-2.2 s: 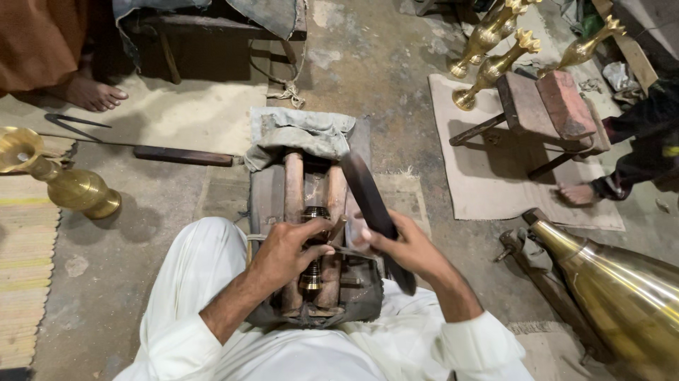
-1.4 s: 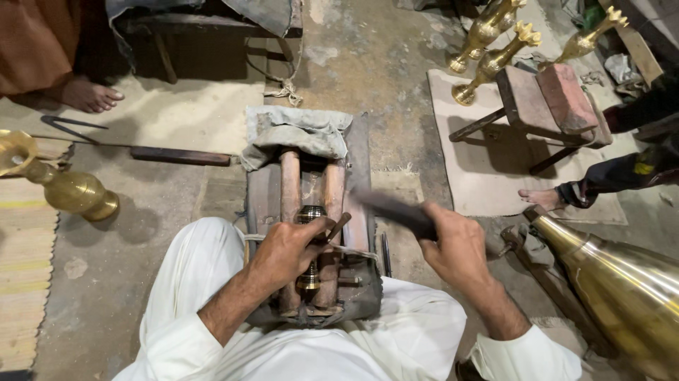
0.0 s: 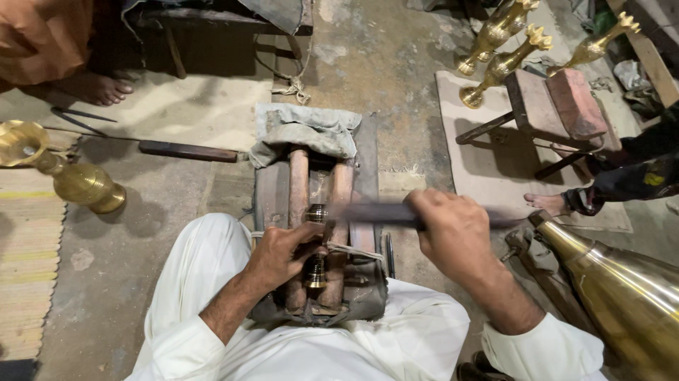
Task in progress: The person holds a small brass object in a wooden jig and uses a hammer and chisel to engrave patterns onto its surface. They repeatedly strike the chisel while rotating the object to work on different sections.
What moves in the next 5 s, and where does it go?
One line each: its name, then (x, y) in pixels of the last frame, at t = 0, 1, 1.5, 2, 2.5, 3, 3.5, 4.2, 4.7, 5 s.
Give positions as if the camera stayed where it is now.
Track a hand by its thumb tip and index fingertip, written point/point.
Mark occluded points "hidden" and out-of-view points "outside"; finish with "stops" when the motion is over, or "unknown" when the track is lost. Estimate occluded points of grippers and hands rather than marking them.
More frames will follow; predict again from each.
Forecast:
long dark wooden striking stick: (424, 216) (417, 214) (415, 199) (416, 215) (409, 213) (414, 209) (423, 214) (426, 214) (430, 216) (409, 221)
small metal chisel: (325, 233) (332, 234) (327, 235) (307, 228) (326, 233) (325, 232) (319, 230) (323, 232) (317, 228) (330, 231)
right hand: (421, 219)/(417, 200) (423, 229)/(417, 207) (421, 220)/(414, 199) (414, 229)/(405, 204) (413, 226)/(409, 204) (420, 225)/(414, 203) (423, 218)/(414, 202) (428, 220)/(419, 200) (428, 220)/(411, 203) (411, 236)/(410, 214)

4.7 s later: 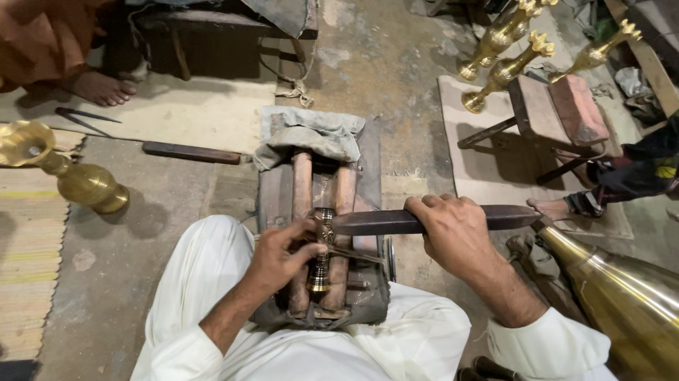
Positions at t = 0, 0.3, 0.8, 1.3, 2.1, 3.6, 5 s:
long dark wooden striking stick: (433, 220) (411, 225) (333, 219) (340, 215) (397, 227) (423, 222) (424, 218)
small metal chisel: (319, 231) (332, 234) (281, 228) (288, 231) (344, 233) (343, 235) (332, 236)
left hand: (323, 247)/(318, 227) (334, 253)/(333, 226) (293, 253)/(288, 232) (298, 258)/(296, 235) (342, 259)/(338, 232) (338, 260)/(336, 235) (329, 261)/(327, 233)
right hand: (431, 224)/(414, 207) (413, 240)/(413, 218) (312, 229)/(329, 204) (319, 235)/(331, 213) (383, 243)/(384, 220) (425, 242)/(422, 217) (422, 227)/(417, 203)

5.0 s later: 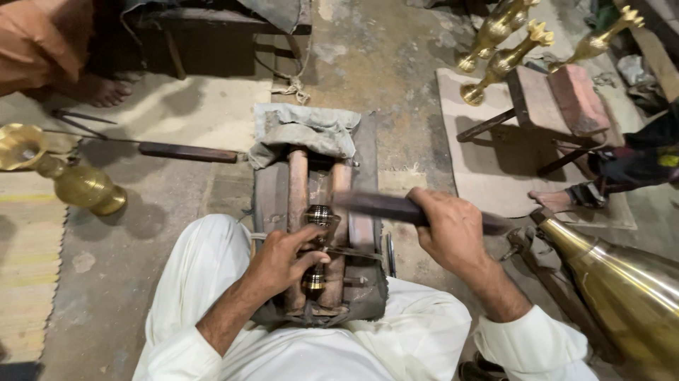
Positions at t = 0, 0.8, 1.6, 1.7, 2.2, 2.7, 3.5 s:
long dark wooden striking stick: (422, 213) (406, 216) (419, 230) (419, 232) (424, 224) (426, 226) (432, 241)
small metal chisel: (330, 233) (304, 227) (344, 233) (344, 233) (346, 231) (347, 232) (340, 233)
left hand: (327, 258)/(325, 230) (311, 245)/(311, 228) (341, 253)/(339, 233) (340, 254)/(337, 233) (338, 254)/(338, 232) stops
right hand: (421, 223)/(415, 198) (405, 229)/(399, 209) (416, 239)/(414, 217) (421, 242)/(416, 219) (416, 236)/(420, 219) (424, 240)/(426, 224) (432, 249)/(424, 229)

